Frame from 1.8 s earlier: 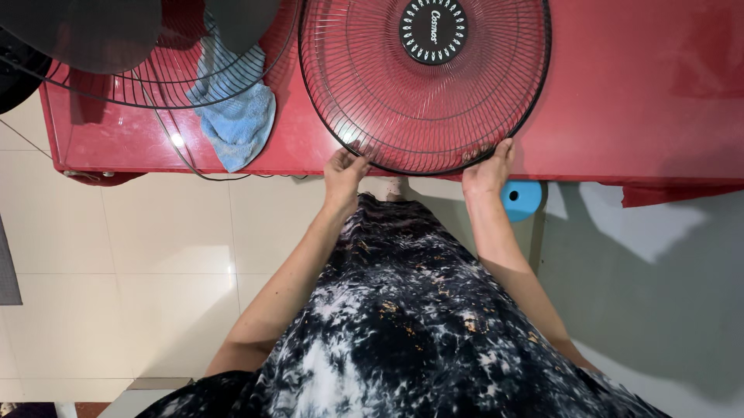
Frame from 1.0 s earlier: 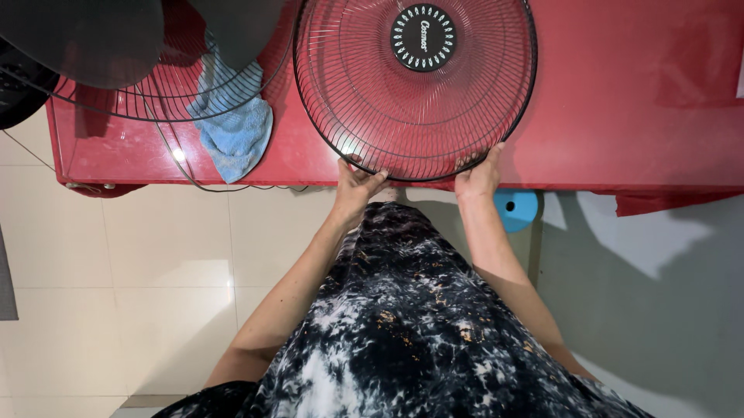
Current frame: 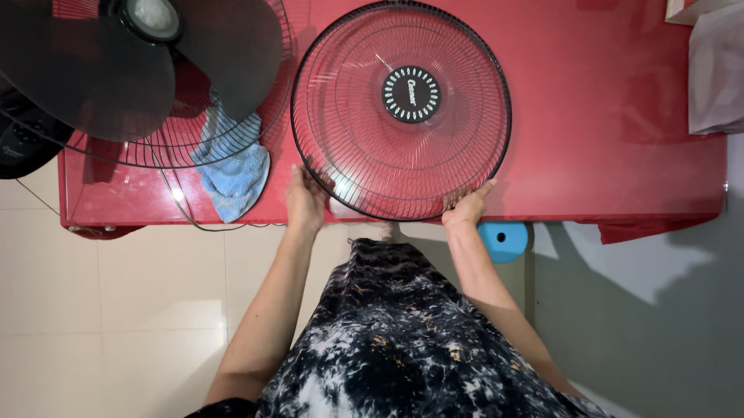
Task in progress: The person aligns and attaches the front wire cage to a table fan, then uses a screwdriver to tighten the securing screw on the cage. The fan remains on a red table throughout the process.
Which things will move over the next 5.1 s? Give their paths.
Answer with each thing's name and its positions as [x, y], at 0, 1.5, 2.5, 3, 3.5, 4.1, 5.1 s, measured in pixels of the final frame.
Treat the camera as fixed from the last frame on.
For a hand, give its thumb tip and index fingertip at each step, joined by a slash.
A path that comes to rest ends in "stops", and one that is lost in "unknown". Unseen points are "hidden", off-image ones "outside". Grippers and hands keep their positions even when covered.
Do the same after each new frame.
black wire front fan cage: [402, 109] [392, 127] [383, 142] [376, 144] [378, 169] [389, 181] [389, 191]
left hand: [291, 165]/[312, 164] [280, 154]/[292, 156] [268, 169]/[261, 163] [297, 101]/[268, 73] [319, 79]/[294, 73] [344, 39]/[334, 40] [351, 31]/[346, 53]
right hand: [495, 179]/[471, 189] [502, 155]/[489, 167] [491, 177]/[503, 161] [428, 11]/outside [409, 47]/[418, 38] [443, 41]/[450, 43] [455, 41]/[446, 38]

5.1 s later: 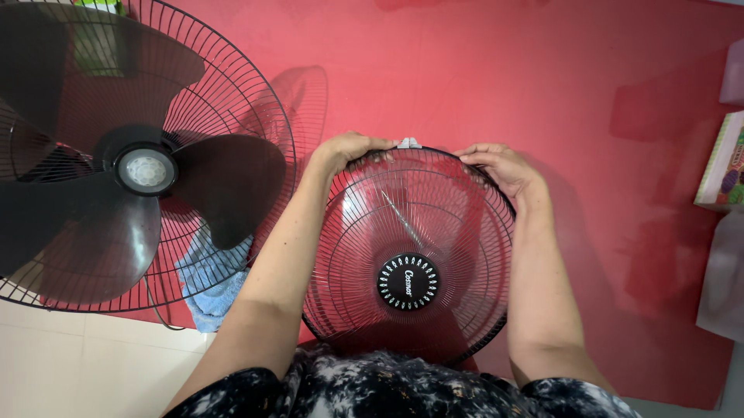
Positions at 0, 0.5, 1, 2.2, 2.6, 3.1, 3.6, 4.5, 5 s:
black wire front fan cage: [407, 261] [411, 255] [409, 248] [403, 240] [412, 226] [441, 239] [434, 239] stops
left hand: [394, 144]/[387, 157] [394, 137]/[384, 148] [380, 133]/[362, 148] [356, 131]/[341, 149] [334, 133]/[324, 152] [337, 181]/[337, 200] [418, 111]/[400, 111] [437, 117]/[405, 127] [434, 120]/[402, 131]
right hand: [465, 159]/[459, 157] [481, 155]/[468, 152] [519, 187]/[508, 191] [523, 245]/[501, 263] [536, 196]/[523, 218] [536, 164]/[541, 189] [508, 143]/[524, 172] [539, 171]/[522, 199] [550, 176]/[531, 203]

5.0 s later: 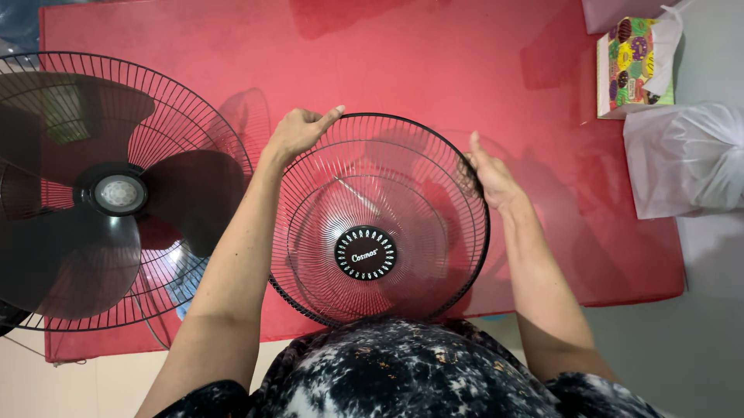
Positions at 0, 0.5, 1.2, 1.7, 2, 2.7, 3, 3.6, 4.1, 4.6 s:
black wire front fan cage: [374, 228] [370, 219] [366, 212] [366, 202] [364, 183] [363, 171] [357, 166] [359, 171] [358, 177] [363, 180]
left hand: [340, 111]/[320, 129] [307, 111]/[293, 141] [282, 123]/[280, 150] [273, 121]/[266, 149] [259, 119]/[259, 147] [247, 119]/[251, 147] [234, 129]/[243, 158] [237, 142]/[245, 169] [238, 153]/[247, 177] [239, 179]/[252, 206]
right hand: [471, 138]/[462, 168] [482, 167]/[469, 186] [482, 179]/[475, 207] [495, 157]/[475, 186] [482, 195]/[462, 215] [487, 189]/[468, 210] [479, 183]/[470, 189] [482, 177]/[478, 178] [481, 179]/[476, 176] [498, 146]/[480, 170]

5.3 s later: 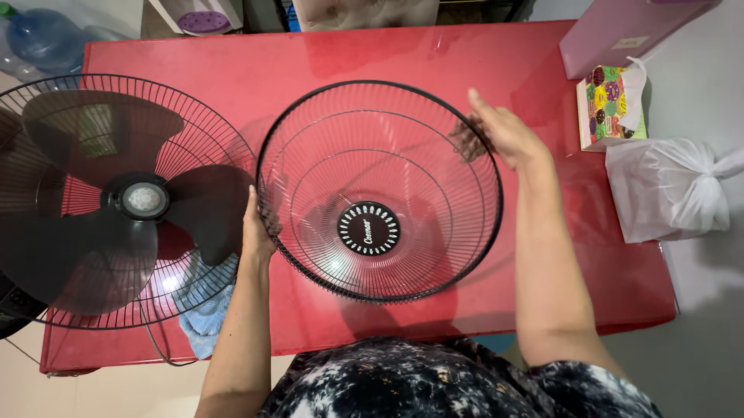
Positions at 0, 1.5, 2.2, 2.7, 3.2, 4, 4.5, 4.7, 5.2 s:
black wire front fan cage: [377, 197] [377, 230] [388, 214] [383, 239] [384, 268] [376, 262] [379, 260] [375, 255] [374, 256]
left hand: [249, 187]/[262, 208] [248, 207]/[256, 231] [264, 226]/[277, 247] [296, 165]/[286, 154] [344, 167]/[333, 185] [312, 173]/[309, 195] [301, 183]/[311, 187] [296, 175]/[302, 184] [389, 153]/[363, 160]
right hand: [478, 91]/[457, 133] [460, 146]/[454, 149] [476, 132]/[477, 155] [434, 136]/[448, 158] [374, 152]/[386, 172] [467, 201]/[459, 201] [452, 181]/[452, 198] [443, 176]/[440, 188] [420, 160]/[420, 179]

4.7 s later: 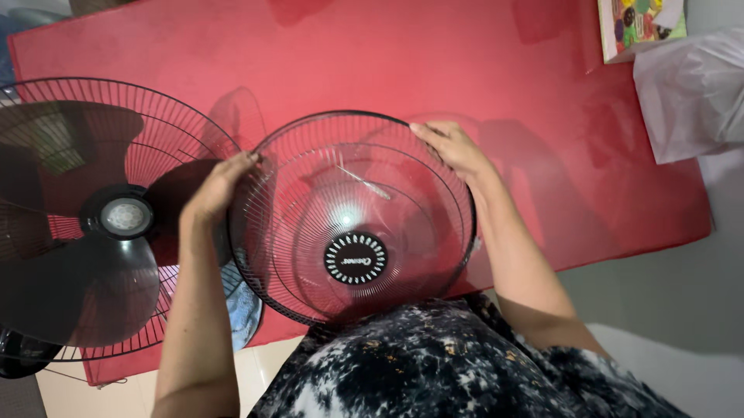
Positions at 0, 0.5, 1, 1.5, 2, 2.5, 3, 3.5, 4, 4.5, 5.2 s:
black wire front fan cage: [353, 226] [351, 228] [333, 234] [351, 205] [369, 228] [357, 228] [359, 233] [350, 233] stops
left hand: [252, 155]/[264, 162] [347, 113]/[324, 125] [303, 120]/[285, 137] [267, 101]/[262, 128] [243, 191]/[251, 206] [268, 130]/[290, 137] [358, 115]/[362, 119] [371, 120]/[360, 129] [371, 125]/[362, 129] [387, 121]/[370, 132] [382, 129]/[371, 130]
right hand: [415, 129]/[413, 143] [386, 115]/[390, 136] [444, 233]/[422, 224] [467, 159]/[465, 160] [446, 136]/[448, 137] [424, 133]/[428, 131] [422, 132]/[421, 133] [422, 119]/[417, 128] [410, 133]/[411, 130] [407, 133]/[410, 129] [400, 130]/[400, 129]

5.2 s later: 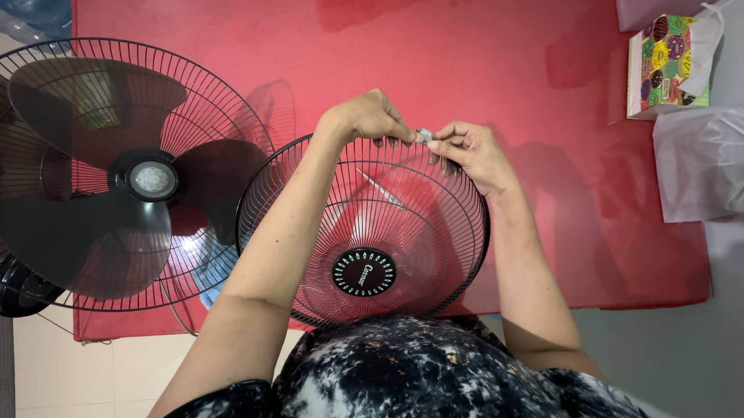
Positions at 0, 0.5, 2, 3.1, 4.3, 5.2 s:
left hand: [416, 140]/[404, 139] [413, 138]/[401, 141] [411, 138]/[400, 141] [394, 133]/[384, 137] [369, 131]/[358, 141] [298, 127]/[293, 144]
right hand: [434, 143]/[433, 143] [465, 156]/[454, 168] [494, 188]/[490, 219] [476, 253]/[469, 248] [465, 266]/[455, 263] [494, 212]/[490, 215]

